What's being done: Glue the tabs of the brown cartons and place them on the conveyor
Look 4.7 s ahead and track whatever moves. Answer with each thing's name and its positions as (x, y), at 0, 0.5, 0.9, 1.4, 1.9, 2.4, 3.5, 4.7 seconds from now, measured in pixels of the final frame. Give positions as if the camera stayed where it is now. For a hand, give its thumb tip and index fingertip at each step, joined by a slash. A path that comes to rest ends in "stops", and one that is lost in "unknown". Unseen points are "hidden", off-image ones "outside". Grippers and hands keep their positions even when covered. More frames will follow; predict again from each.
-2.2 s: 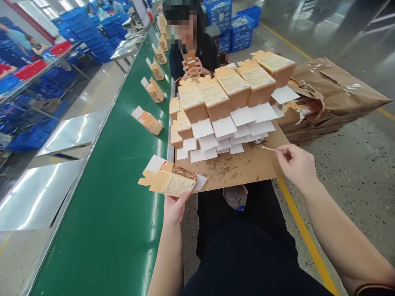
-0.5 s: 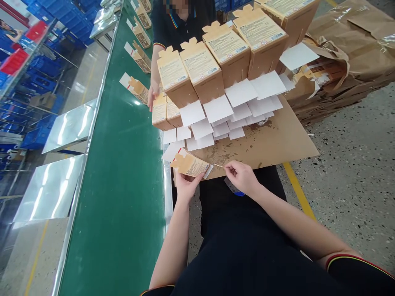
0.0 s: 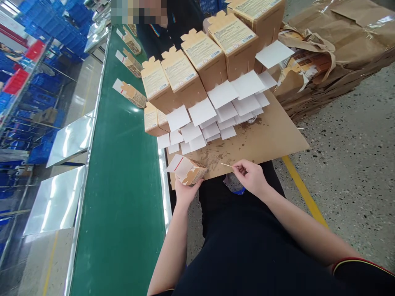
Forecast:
cotton glue swab: (228, 165) (229, 165) (235, 159) (255, 148) (261, 136) (268, 125) (232, 167) (239, 159)
brown carton: (188, 170) (166, 174) (126, 180) (128, 89) stops
brown carton: (152, 120) (152, 120) (152, 120) (150, 119) (141, 168) (176, 171) (198, 170) (126, 175)
left hand: (202, 178)/(190, 171) (183, 177)/(169, 172) (149, 181)/(125, 188) (150, 118)/(152, 124) (151, 172)/(149, 161) (191, 175)/(180, 163) (210, 176)/(193, 168) (153, 173)/(133, 176)
right hand: (231, 166)/(233, 172) (233, 166)/(235, 171) (242, 161)/(243, 165) (259, 149)/(261, 153) (254, 117)/(258, 121) (270, 129)/(269, 131) (236, 168)/(237, 173) (242, 161)/(246, 164)

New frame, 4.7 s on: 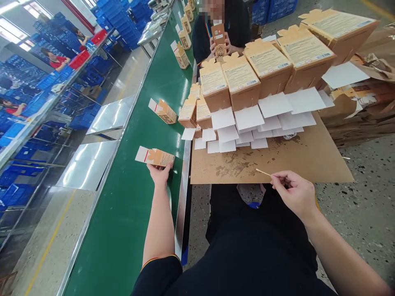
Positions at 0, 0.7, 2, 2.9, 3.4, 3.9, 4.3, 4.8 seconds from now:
cotton glue swab: (264, 173) (283, 177) hidden (236, 176) (252, 179) (260, 180) (272, 173) (291, 175)
brown carton: (157, 158) (173, 107) stops
brown carton: (188, 113) (188, 113) (212, 163) (219, 162) (233, 167) (177, 168) (182, 128) (182, 128)
left hand: (173, 162)/(155, 160) (157, 157)/(139, 158) (223, 169)/(211, 159) (225, 171)/(211, 160) (226, 176)/(210, 162) (189, 167)/(167, 162) (163, 171)/(143, 174) (170, 96)/(172, 102)
right hand: (269, 175)/(270, 180) (290, 179)/(289, 183) unknown

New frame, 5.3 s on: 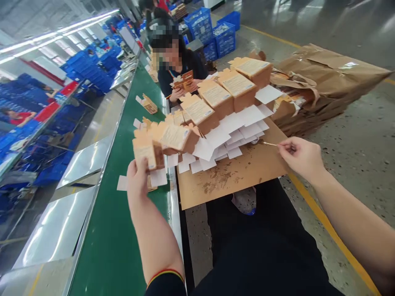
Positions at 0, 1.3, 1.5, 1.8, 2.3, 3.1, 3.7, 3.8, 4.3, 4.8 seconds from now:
cotton glue swab: (271, 144) (269, 136) (273, 138) (280, 141) (295, 148) (251, 185) (262, 182) (263, 184) (271, 188) (300, 182)
brown carton: hidden (177, 214) (174, 216) (179, 223) (258, 191) (225, 181) (236, 179) (237, 177) (239, 176) (212, 185)
right hand: (277, 148)/(278, 149) (273, 138)/(269, 139) (263, 138)/(262, 141) (263, 139)/(262, 143) (303, 154)/(301, 154) (256, 187)/(256, 192) (266, 184)/(266, 188) (269, 187)/(268, 190) (276, 191)/(276, 195) (300, 184)/(306, 188)

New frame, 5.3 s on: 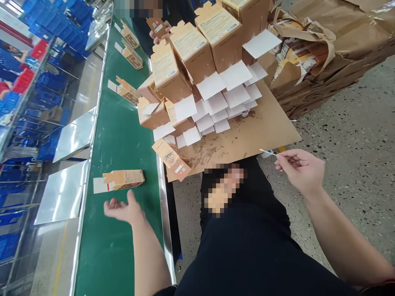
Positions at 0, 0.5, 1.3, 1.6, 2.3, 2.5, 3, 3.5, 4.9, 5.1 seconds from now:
cotton glue swab: (268, 152) (266, 158) (263, 155) (259, 139) (255, 116) (254, 111) (237, 159) (244, 154) (257, 143) (257, 126)
brown carton: (224, 190) (228, 183) (251, 189) (225, 167) (206, 157) (206, 157) (210, 153) (220, 150) (111, 183) (110, 180)
left hand: (136, 191)/(111, 200) (226, 202)/(225, 182) (239, 222)/(240, 168) (238, 177)/(224, 163) (212, 160)/(199, 153) (213, 160)/(200, 154) (215, 157)/(197, 152) (225, 157)/(203, 151) (134, 175)/(114, 185) unknown
right hand: (272, 155)/(276, 157) (268, 161)/(277, 162) (272, 159)/(269, 163) (270, 141)/(266, 146) (247, 113)/(249, 116) (255, 113)/(255, 117) (242, 162)/(241, 166) (250, 155)/(249, 159) (260, 144)/(265, 147) (262, 128)/(265, 132)

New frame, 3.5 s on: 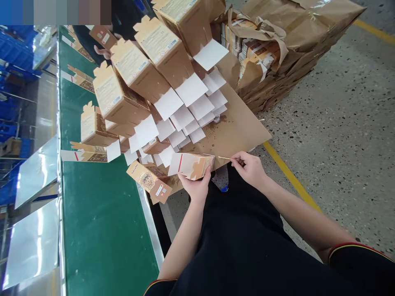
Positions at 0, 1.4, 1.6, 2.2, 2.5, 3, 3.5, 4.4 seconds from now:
cotton glue swab: (225, 158) (233, 147) (231, 130) (234, 119) (236, 113) (211, 161) (196, 167) (212, 161)
brown carton: (194, 166) (81, 227) (77, 225) (48, 217) stops
brown carton: (149, 182) (149, 182) (149, 182) (152, 181) (135, 208) (159, 179) (164, 181) (172, 177)
left hand: (207, 165)/(184, 162) (116, 203)/(94, 219) unknown
right hand: (230, 159)/(231, 163) (236, 148)/(243, 149) (235, 132)/(239, 134) (227, 115)/(226, 120) (240, 117)/(239, 118) (214, 160)/(218, 162) (201, 166)/(203, 170) (216, 161)/(220, 164)

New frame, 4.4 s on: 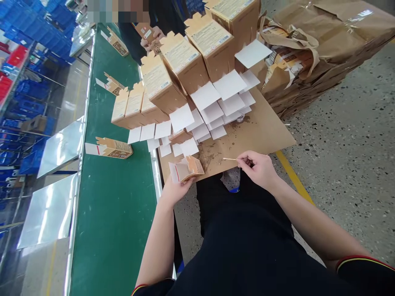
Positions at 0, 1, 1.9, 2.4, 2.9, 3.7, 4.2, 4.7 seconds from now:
cotton glue swab: (230, 160) (266, 136) (249, 116) (255, 120) (206, 172) (224, 166) (238, 150) (259, 140)
brown carton: (187, 169) (106, 132) stops
brown carton: hidden hidden (77, 161) (167, 169) (172, 168) (181, 168) (116, 195) (70, 159)
left hand: (193, 177)/(191, 165) (23, 191)/outside (112, 172)/(106, 151) (178, 171)/(169, 163) (185, 171)/(173, 165) (192, 173)/(172, 169) (138, 192)/(115, 201) (68, 89)/(44, 73)
right hand: (236, 160)/(237, 164) (274, 136)/(274, 142) (254, 116)/(252, 119) (259, 126)/(258, 126) (210, 172)/(211, 178) (232, 168)/(232, 173) (244, 152)/(247, 156) (263, 144)/(266, 147)

